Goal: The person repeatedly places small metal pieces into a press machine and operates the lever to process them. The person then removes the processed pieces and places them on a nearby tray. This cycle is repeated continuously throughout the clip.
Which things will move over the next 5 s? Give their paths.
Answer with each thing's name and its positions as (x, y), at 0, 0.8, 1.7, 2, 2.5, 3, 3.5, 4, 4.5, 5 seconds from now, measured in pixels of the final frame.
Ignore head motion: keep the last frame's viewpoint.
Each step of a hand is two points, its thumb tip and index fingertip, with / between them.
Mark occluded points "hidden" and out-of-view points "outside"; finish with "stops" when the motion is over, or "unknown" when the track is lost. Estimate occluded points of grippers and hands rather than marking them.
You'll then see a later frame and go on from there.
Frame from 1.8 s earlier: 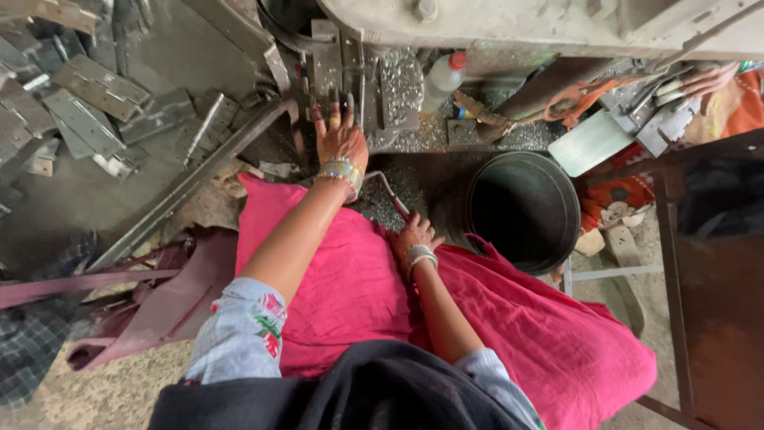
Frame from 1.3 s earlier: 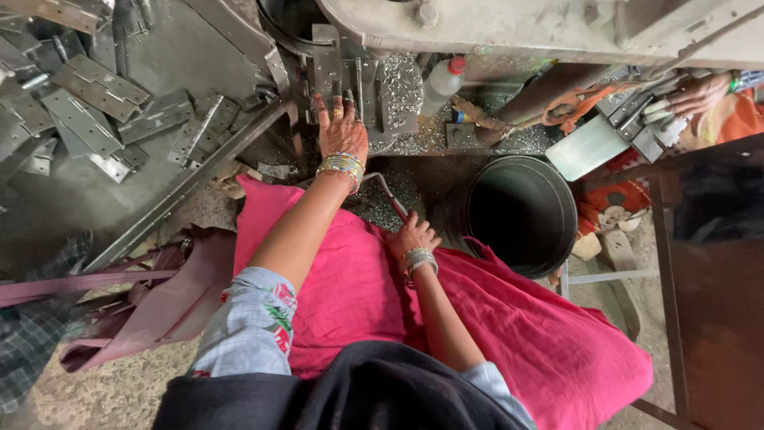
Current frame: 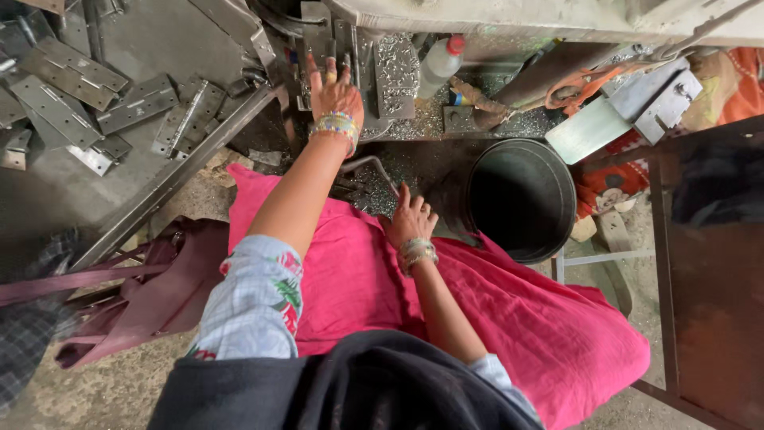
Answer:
steel hinge with holes: (322, 50) (325, 34) (315, 71) (332, 88) (348, 61) (344, 69) (342, 71) (345, 73) (342, 70) (335, 49)
left hand: (353, 99)/(348, 95) (345, 80)/(342, 67) (353, 148)/(347, 105) (352, 143)/(353, 117) (370, 97)/(365, 95) (357, 110)/(354, 106) (354, 114)/(350, 114) (363, 122)/(354, 121) (362, 123)/(353, 126) (357, 89)/(350, 86)

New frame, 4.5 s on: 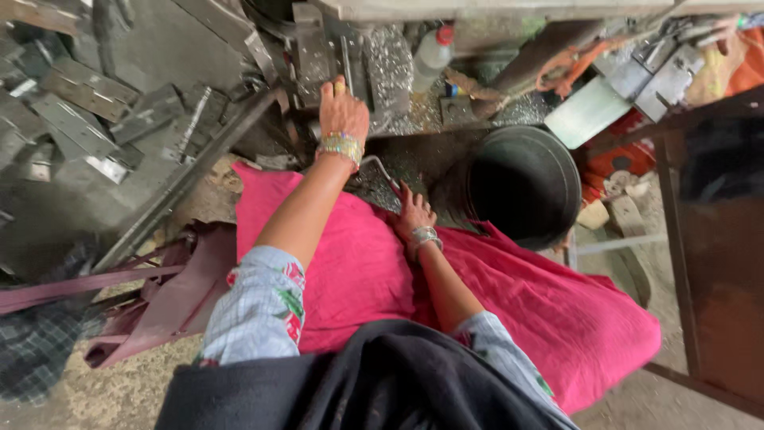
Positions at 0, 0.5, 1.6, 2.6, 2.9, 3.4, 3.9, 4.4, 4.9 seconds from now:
bent metal press lever: (382, 170) (382, 163) (388, 160) (386, 160) (398, 151) (393, 158) (390, 158) (388, 156) (387, 165)
steel hinge with holes: (338, 60) (331, 40) hidden hidden hidden hidden hidden hidden hidden
shiny steel hinge with holes: (193, 122) (193, 122) (193, 122) (193, 122) (193, 122) (193, 122) (175, 110) (332, 60) (327, 67)
left hand: (359, 111)/(351, 115) (353, 79)/(347, 77) (207, 127)/(182, 110) (173, 117)/(172, 113) (163, 68)/(162, 60) (185, 119)/(178, 109) (168, 111)/(167, 106) (346, 97)/(349, 78) (362, 115)/(359, 111)
right hand: (381, 214)/(405, 181) (379, 207)/(405, 174) (391, 197)/(416, 169) (395, 203)/(413, 167) (409, 192)/(424, 164) (401, 201)/(419, 167) (401, 202)/(420, 164) (414, 193)/(417, 167) (412, 194)/(416, 184)

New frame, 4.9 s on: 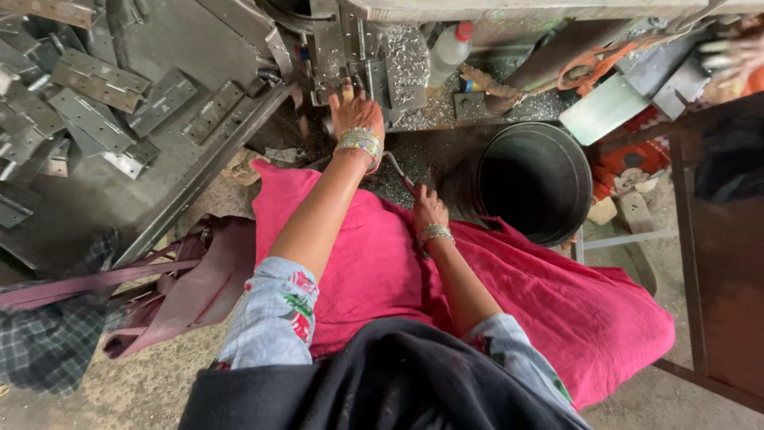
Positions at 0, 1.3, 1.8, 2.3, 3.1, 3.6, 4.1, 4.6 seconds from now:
shiny steel hinge with holes: (340, 69) (343, 53) (338, 23) (346, 30) (377, 88) (366, 59) (335, 51) (340, 47)
left hand: (371, 116)/(368, 112) (367, 93)/(363, 91) (357, 57)/(351, 53) (357, 66)/(353, 58) (373, 131)/(363, 109) (371, 99)/(366, 91) (365, 98)/(361, 92) (369, 99)/(358, 94)

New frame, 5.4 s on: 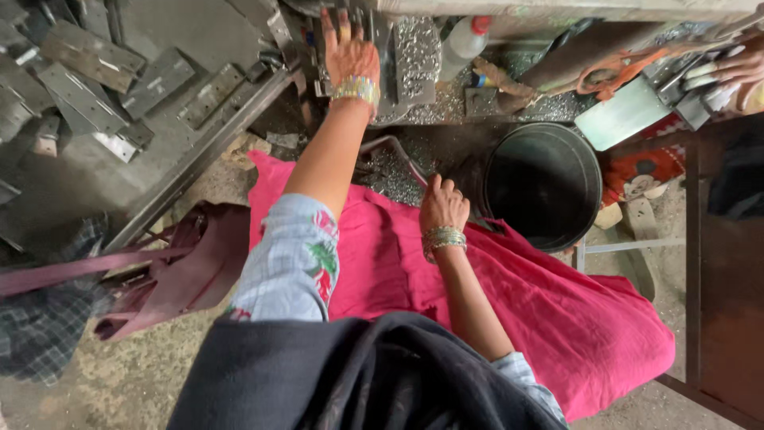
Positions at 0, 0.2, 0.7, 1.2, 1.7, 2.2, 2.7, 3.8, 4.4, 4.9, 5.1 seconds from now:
dark steel hinge with holes: (158, 82) (158, 82) (174, 72) (207, 75) (365, 72) (344, 46) (345, 45) (367, 67) (370, 47) (372, 67) (370, 69)
left hand: (366, 53)/(359, 50) (370, 46)/(362, 36) (210, 94)/(194, 82) (181, 81)/(181, 80) (380, 120)/(376, 119) (374, 102)/(368, 98) (379, 90)/(374, 88) (378, 119)/(367, 100) (388, 84)/(382, 84) (383, 118)/(371, 110) (404, 132)/(375, 108)
right hand: (432, 197)/(437, 190) (426, 203)/(437, 188) (433, 199)/(440, 195) (440, 200)/(444, 193) (435, 191)/(439, 184) (433, 204)/(441, 191) (438, 205)/(444, 193) (431, 172)/(439, 173) stops

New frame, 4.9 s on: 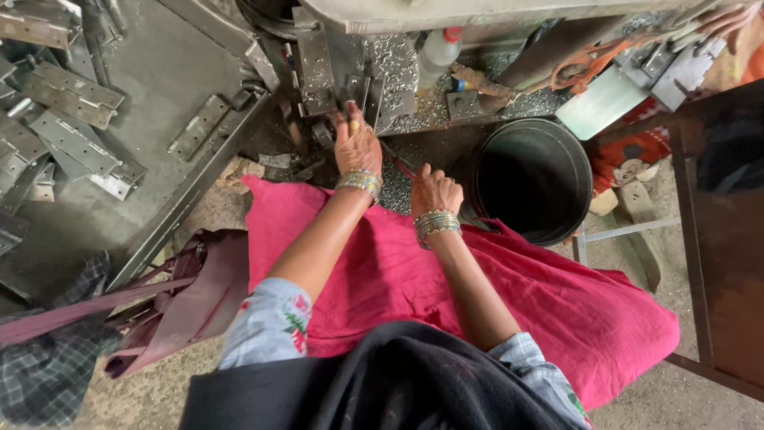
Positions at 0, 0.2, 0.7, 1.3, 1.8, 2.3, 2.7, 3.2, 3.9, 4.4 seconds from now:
bent metal press lever: (394, 158) (399, 165) (396, 165) (396, 185) (392, 171) (394, 172) (396, 179) (397, 164) (385, 163) (385, 163)
dark steel hinge with holes: (352, 81) (351, 83) (323, 67) (323, 82) (317, 57) (319, 55) (321, 59) hidden hidden hidden
folded steel hinge with holes: (198, 128) (198, 128) (198, 128) (198, 128) (198, 128) (198, 128) (198, 128) (199, 126) (364, 149) (374, 137)
left hand: (368, 129)/(355, 123) (390, 141)/(359, 120) (363, 111)/(355, 102) (354, 129)/(351, 121) (354, 106)/(348, 106) (352, 101)/(346, 97) (351, 97)/(348, 81) (203, 139)/(181, 123) (373, 142)/(367, 126) (371, 126)/(352, 119)
right hand: (423, 175)/(429, 175) (424, 174)/(429, 177) (425, 192)/(430, 185) (421, 209)/(425, 199) (422, 210)/(427, 200) (424, 207)/(430, 199) (425, 219)/(429, 208) (430, 196)/(433, 191) (378, 181)/(394, 140) (383, 147)/(385, 129)

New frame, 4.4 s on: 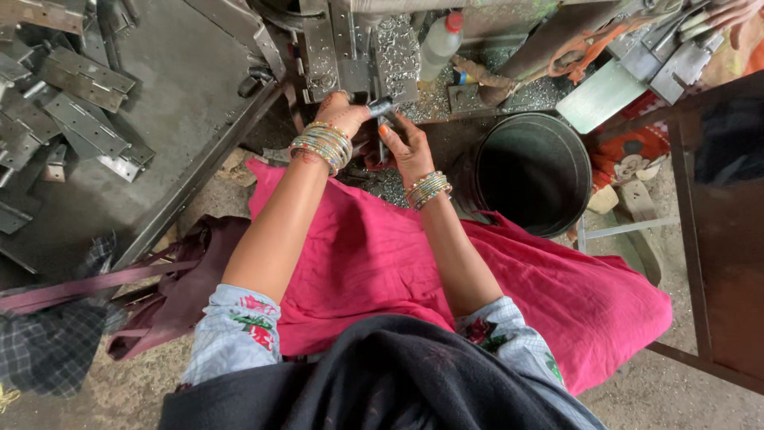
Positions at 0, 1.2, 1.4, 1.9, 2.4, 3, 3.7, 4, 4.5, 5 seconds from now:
bent metal press lever: (382, 146) (391, 153) (391, 158) (395, 163) (393, 155) (388, 145) (388, 152) (391, 138) (389, 143) (390, 155)
folded steel hinge with holes: (372, 107) (329, 75) (320, 49) (322, 41) (323, 32) (331, 52) (328, 52) (321, 41) (315, 28) (315, 33)
left hand: (369, 109)/(351, 103) (357, 117)/(352, 104) (354, 97)/(351, 84) (359, 90)/(351, 84) (354, 71)/(352, 72) (367, 118)/(351, 88) (360, 100)/(354, 96) (358, 88)/(352, 82) (359, 81)/(350, 77) (359, 72)/(355, 75)
right hand: (381, 130)/(384, 113) (416, 178)/(421, 174) (414, 191)/(419, 177) (418, 192)/(425, 177) (419, 188)/(425, 178) (417, 174)/(424, 169) (412, 178)/(421, 168) (411, 175)/(420, 161) (393, 187)/(418, 157) (389, 182)/(414, 162)

